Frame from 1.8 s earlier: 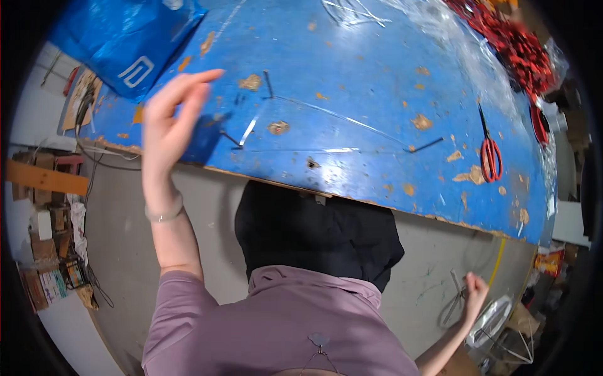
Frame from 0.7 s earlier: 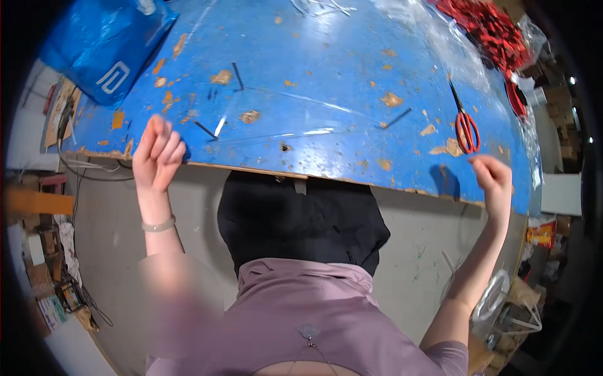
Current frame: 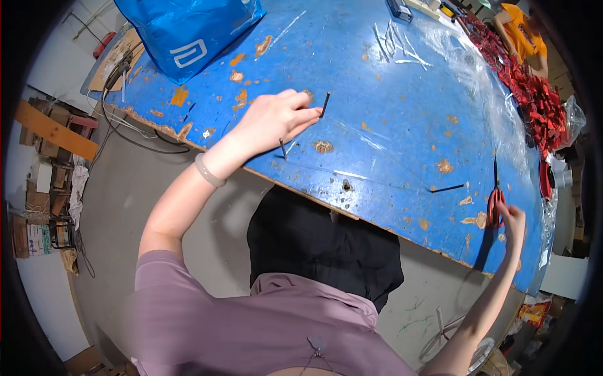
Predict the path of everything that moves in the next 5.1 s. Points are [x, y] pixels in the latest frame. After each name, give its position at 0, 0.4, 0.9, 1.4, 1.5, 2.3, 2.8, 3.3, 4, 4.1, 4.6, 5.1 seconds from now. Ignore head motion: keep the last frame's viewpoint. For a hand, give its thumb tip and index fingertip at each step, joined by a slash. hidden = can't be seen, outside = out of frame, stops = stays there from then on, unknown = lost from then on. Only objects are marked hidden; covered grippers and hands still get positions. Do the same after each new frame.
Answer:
clear plastic line: [372, 141] [374, 145] [388, 146] [403, 161] [406, 161] [388, 160] [376, 159] [376, 146] [379, 151] [378, 150] [377, 146] [368, 143]
left hand: [311, 120]/[314, 114] [338, 169]/[355, 162] outside [216, 185]/[216, 210] [204, 129]/[207, 158] [313, 105]/[321, 95] [331, 121]/[330, 113] [434, 233]/[432, 176] [262, 207]/[260, 228] [252, 189]/[249, 208] [241, 70]/[249, 84] [309, 120]/[320, 109]
right hand: [501, 204]/[500, 215] [446, 347]/[441, 352] [411, 375]/[412, 375] [468, 291]/[468, 289] [479, 252]/[478, 251] [491, 221]/[493, 235] [454, 327]/[450, 335] [418, 374]/outside [456, 308]/[456, 306] [458, 287]/[457, 286] [485, 175]/[482, 177] [491, 217]/[492, 232]

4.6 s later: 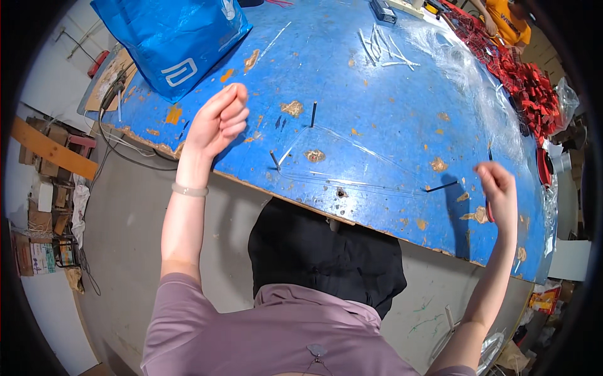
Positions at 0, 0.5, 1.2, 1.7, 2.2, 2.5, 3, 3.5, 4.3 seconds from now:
clear plastic line: [367, 150] [360, 148] [375, 149] [380, 157] [384, 158] [369, 152] [365, 150] [372, 147] [389, 161]
left hand: [230, 86]/[238, 100] [300, 130]/[310, 118] [425, 350]/[441, 342] [270, 207]/[265, 223] [221, 105]/[226, 114] [256, 70]/[267, 77] [294, 109]/[298, 101] [422, 361]/[431, 347] [223, 90]/[231, 100]
right hand: [479, 169]/[477, 171] [491, 211]/[493, 225] [410, 366]/[405, 371] [457, 318]/[457, 319] [484, 220]/[484, 222] [496, 137]/[490, 142] [479, 282]/[475, 292] [425, 350]/[422, 352] [498, 159]/[491, 165]

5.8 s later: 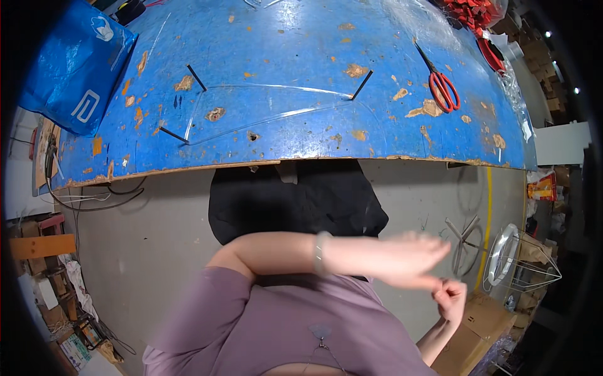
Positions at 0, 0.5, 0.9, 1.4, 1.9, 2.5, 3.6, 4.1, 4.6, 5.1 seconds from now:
clear plastic line: [287, 87] [285, 84] [252, 85] [271, 93] [274, 90] [292, 94] [263, 83] [278, 95] [320, 103] [291, 92]
left hand: [441, 277]/[442, 255] [166, 173]/[175, 187] [127, 102]/[138, 99] [197, 94]/[200, 86] [192, 108]/[200, 94] [409, 258]/[429, 238] [137, 94]/[147, 97] [204, 85]/[204, 79] [254, 98]/[264, 87] [434, 279]/[428, 278]
right hand: [432, 290]/[434, 297] [461, 212]/[461, 208] [408, 48]/[406, 53] [415, 64]/[425, 73] [455, 174]/[459, 188] [407, 277]/[409, 285] [427, 74]/[426, 81] [409, 63]/[418, 72] [465, 212]/[462, 221] [440, 266]/[437, 267]

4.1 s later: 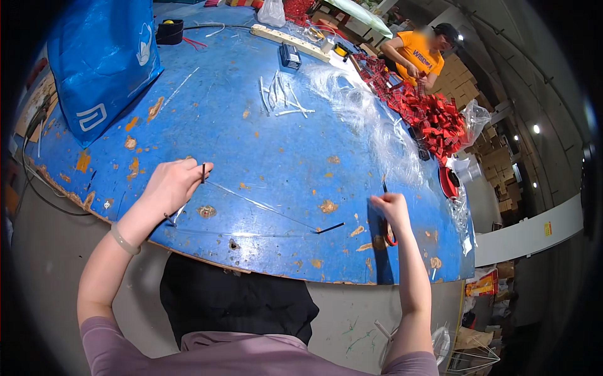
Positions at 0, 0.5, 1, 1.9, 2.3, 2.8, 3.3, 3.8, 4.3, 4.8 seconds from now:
clear plastic line: [259, 205] [285, 210] [266, 198] [255, 207] [258, 203] [258, 207] [257, 199] [275, 211] [274, 214] [255, 200]
left hand: [204, 175]/[206, 168] [261, 236]/[272, 231] [361, 371]/[355, 370] [124, 153]/[130, 163] [190, 145]/[195, 146] [175, 175]/[183, 158] [328, 264]/[327, 221] [299, 360]/[294, 367] [103, 167]/[105, 183] [194, 167]/[195, 155]
right hand: [373, 198]/[378, 206] [394, 320]/[391, 327] [368, 362]/[365, 362] [380, 226]/[378, 230] [378, 180]/[378, 186] [395, 294]/[397, 301] [380, 360]/[379, 365] [346, 351]/[347, 349] [386, 248]/[383, 255] [386, 215]/[391, 224]

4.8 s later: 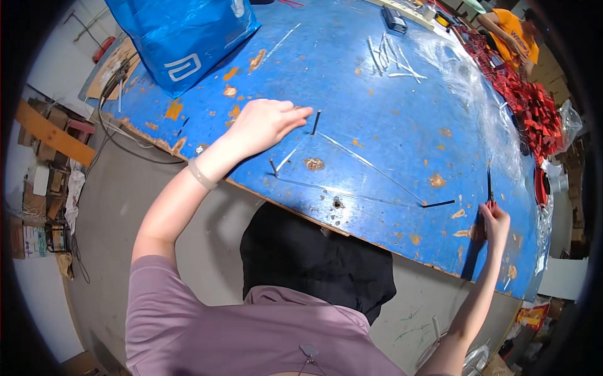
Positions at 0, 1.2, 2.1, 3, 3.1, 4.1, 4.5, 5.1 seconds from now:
clear plastic line: [363, 161] [371, 161] [375, 170] [362, 166] [358, 161] [392, 177] [373, 168] [371, 165]
left hand: [302, 118]/[304, 107] [407, 333]/[390, 341] [227, 116]/[230, 139] [357, 212]/[371, 199] [397, 281]/[405, 270] [227, 97]/[233, 106] [295, 94]/[295, 101] [306, 95]/[304, 97]
right hand: [484, 204]/[486, 216] [424, 372]/[421, 373] [465, 273]/[463, 275] [439, 327]/[435, 336] [430, 344]/[425, 353] [483, 257]/[478, 259] [483, 194]/[486, 201] [524, 196]/[521, 202]

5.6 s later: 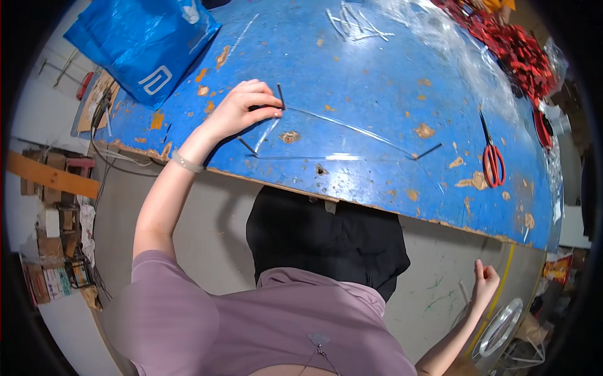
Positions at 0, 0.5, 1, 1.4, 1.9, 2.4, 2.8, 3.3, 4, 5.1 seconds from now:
clear plastic line: [353, 128] [352, 124] [345, 117] [354, 119] [345, 128] [336, 124] [348, 125] [358, 128] [363, 131] [358, 130]
left hand: [276, 116]/[278, 107] [266, 86]/[272, 59] [419, 199]/[413, 145] [431, 350]/[430, 334] [245, 215]/[252, 227] [194, 76]/[206, 82] [282, 96]/[286, 86] [380, 218]/[387, 204] [258, 201]/[254, 214] [254, 101]/[259, 91]
right hand: [479, 259]/[478, 272] [470, 271]/[467, 283] [459, 305]/[454, 312] [430, 346]/[427, 349] [465, 299]/[467, 299] [488, 122]/[485, 124] [497, 166]/[503, 182] [440, 322]/[439, 329] [463, 308]/[463, 309] [485, 183]/[490, 198]

